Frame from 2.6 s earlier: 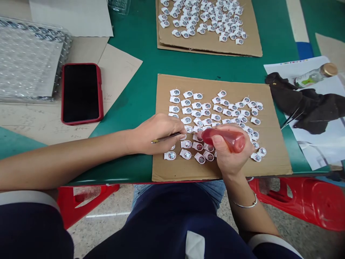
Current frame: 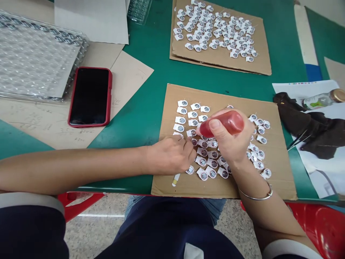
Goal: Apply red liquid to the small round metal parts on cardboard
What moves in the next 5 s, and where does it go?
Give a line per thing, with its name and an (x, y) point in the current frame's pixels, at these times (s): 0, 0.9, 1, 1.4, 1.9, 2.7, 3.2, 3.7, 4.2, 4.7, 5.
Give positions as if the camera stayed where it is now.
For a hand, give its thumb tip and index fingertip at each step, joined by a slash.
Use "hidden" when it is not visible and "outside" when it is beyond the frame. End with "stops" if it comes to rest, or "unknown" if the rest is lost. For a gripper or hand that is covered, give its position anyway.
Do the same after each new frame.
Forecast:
red liquid squeeze bottle: (222, 124) (219, 124) (219, 123) (221, 122) (224, 122) (231, 123) (226, 122) stops
metal tweezers with yellow end: (178, 175) (177, 176) (177, 176) (177, 176) (177, 176) (176, 174) (176, 174) (176, 174) (176, 163) (173, 156) (174, 153)
left hand: (190, 152)/(188, 151) (190, 152)/(188, 151) (190, 152)/(189, 150) (190, 152)/(189, 149) (190, 152)/(188, 150) (190, 151)/(188, 149) (190, 151)/(186, 150) (189, 151)/(187, 149) (185, 148)/(183, 148) (183, 146)/(182, 147) (183, 145)/(184, 147)
right hand: (207, 123)/(212, 119) (206, 120)/(211, 119) (206, 119)/(212, 118) (208, 117)/(215, 116) (210, 117)/(218, 117) (217, 117)/(222, 120) (212, 118)/(219, 118) stops

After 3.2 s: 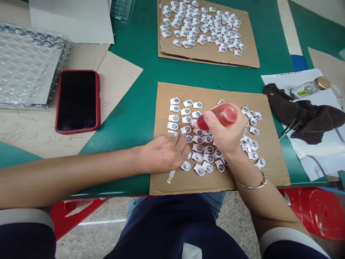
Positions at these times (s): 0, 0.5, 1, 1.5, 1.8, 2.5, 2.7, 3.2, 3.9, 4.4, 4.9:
red liquid squeeze bottle: (217, 117) (218, 117) (218, 117) (218, 117) (218, 118) (216, 119) (216, 120) (215, 120) (214, 121) (217, 120) (331, 64)
metal tweezers with yellow end: (172, 173) (172, 173) (172, 162) (169, 155) (169, 152) (166, 134) (165, 131) (164, 128) (163, 128) (163, 127) (160, 108)
left hand: (184, 148)/(182, 148) (184, 148)/(182, 146) (180, 146)/(179, 146) (178, 144)/(177, 145) (178, 143)/(179, 145) (179, 136)/(182, 138) (178, 133)/(182, 134) (179, 132)/(182, 133) (179, 132)/(180, 133) (179, 132)/(181, 133) (184, 112)/(184, 113)
right hand: (203, 113)/(211, 114) (203, 114)/(212, 114) (203, 114)/(211, 114) (203, 114)/(212, 114) (204, 115)/(210, 115) (204, 116)/(209, 116) (203, 116)/(208, 117) (202, 117)/(208, 117) (203, 118)/(207, 117) (207, 115)/(211, 115) outside/(315, 63)

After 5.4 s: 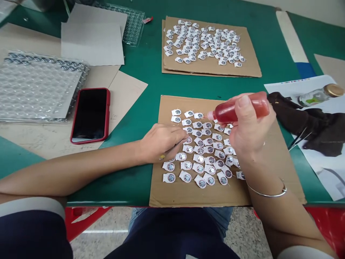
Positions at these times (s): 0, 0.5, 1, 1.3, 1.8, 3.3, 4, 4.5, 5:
red liquid squeeze bottle: (239, 109) (228, 113) (213, 118) (211, 119) (211, 119) (214, 117) stops
metal tweezers with yellow end: (173, 148) (173, 151) (176, 167) (176, 167) (176, 168) (175, 167) (174, 165) (173, 153) (172, 146)
left hand: (184, 141)/(186, 140) (179, 142)/(182, 142) (184, 145)/(184, 147) (185, 145)/(185, 147) (185, 145)/(184, 147) (184, 145)/(182, 148) (185, 145)/(182, 148) (179, 141)/(180, 143) (183, 141)/(185, 142)
right hand: (240, 98)/(233, 102) (225, 104)/(221, 106) (201, 116)/(206, 115) (199, 118)/(206, 114) (199, 116)/(205, 114) (202, 114)/(209, 113) stops

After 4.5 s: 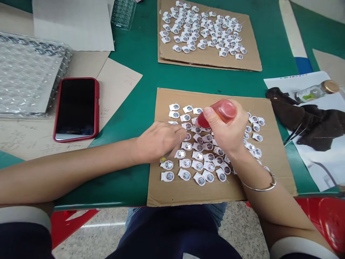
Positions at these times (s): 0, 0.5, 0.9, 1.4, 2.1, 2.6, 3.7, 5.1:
red liquid squeeze bottle: (217, 114) (217, 114) (217, 115) (216, 116) (215, 117) (214, 117) (281, 104) (227, 119)
metal tweezers with yellow end: (171, 151) (170, 144) (168, 139) (167, 131) (167, 126) (166, 125) (182, 146) (188, 173)
left hand: (178, 139)/(179, 141) (182, 138)/(184, 139) (182, 135)/(184, 137) (182, 132)/(183, 133) (181, 130)/(183, 131) (182, 130)/(183, 130) (195, 140)/(197, 140) (199, 150)/(196, 146)
right hand: (202, 111)/(211, 109) (204, 110)/(212, 110) (203, 110)/(211, 111) (203, 111)/(210, 111) (202, 113)/(210, 111) (202, 115)/(208, 112) (291, 89)/(266, 97) (215, 116)/(221, 114)

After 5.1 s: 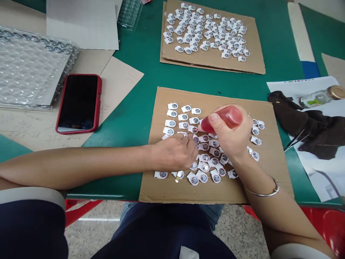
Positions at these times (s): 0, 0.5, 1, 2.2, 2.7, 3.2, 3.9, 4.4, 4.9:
red liquid squeeze bottle: (221, 119) (220, 119) (221, 118) (226, 116) (229, 118) (229, 119) (226, 120) stops
metal tweezers with yellow end: (181, 171) (180, 172) (180, 171) (180, 171) (178, 163) (175, 152) (175, 151) (175, 144) (174, 136)
left hand: (193, 150)/(191, 146) (193, 149)/(191, 146) (192, 149)/(191, 146) (190, 148)/(189, 146) (189, 143)/(187, 145) (182, 141)/(181, 144) (184, 141)/(183, 143) (186, 139)/(187, 142) (185, 134)/(189, 138)
right hand: (209, 115)/(216, 115) (210, 115)/(215, 113) (210, 114)/(216, 112) (212, 113)/(221, 110) (214, 115)/(222, 112) (215, 113)/(223, 114) stops

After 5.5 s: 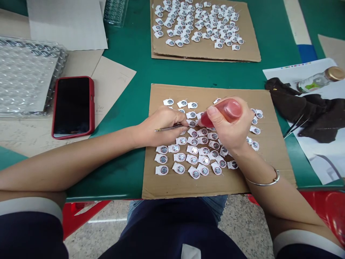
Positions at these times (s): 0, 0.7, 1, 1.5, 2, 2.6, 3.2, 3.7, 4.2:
red liquid squeeze bottle: (221, 114) (218, 114) (218, 115) (230, 111) (294, 72) (248, 67) (214, 98) (185, 115) (183, 118)
metal tweezers with yellow end: (171, 128) (170, 126) (168, 120) (168, 119) (144, 86) (139, 142) (144, 156) (149, 175) (151, 177)
left hand: (184, 129)/(186, 130) (184, 127)/(187, 128) (184, 126)/(186, 127) (184, 125)/(185, 125) (175, 95)/(171, 95) (155, 137)/(159, 136) (157, 146)/(160, 145) (160, 149)/(160, 150) (162, 152)/(162, 151)
right hand: (206, 110)/(217, 108) (205, 112)/(215, 107) (205, 112)/(214, 107) (226, 100)/(224, 102) (343, 45)/(291, 65) (260, 41)/(230, 63) (215, 82)/(206, 93) (172, 116)/(180, 108) (171, 119)/(178, 110)

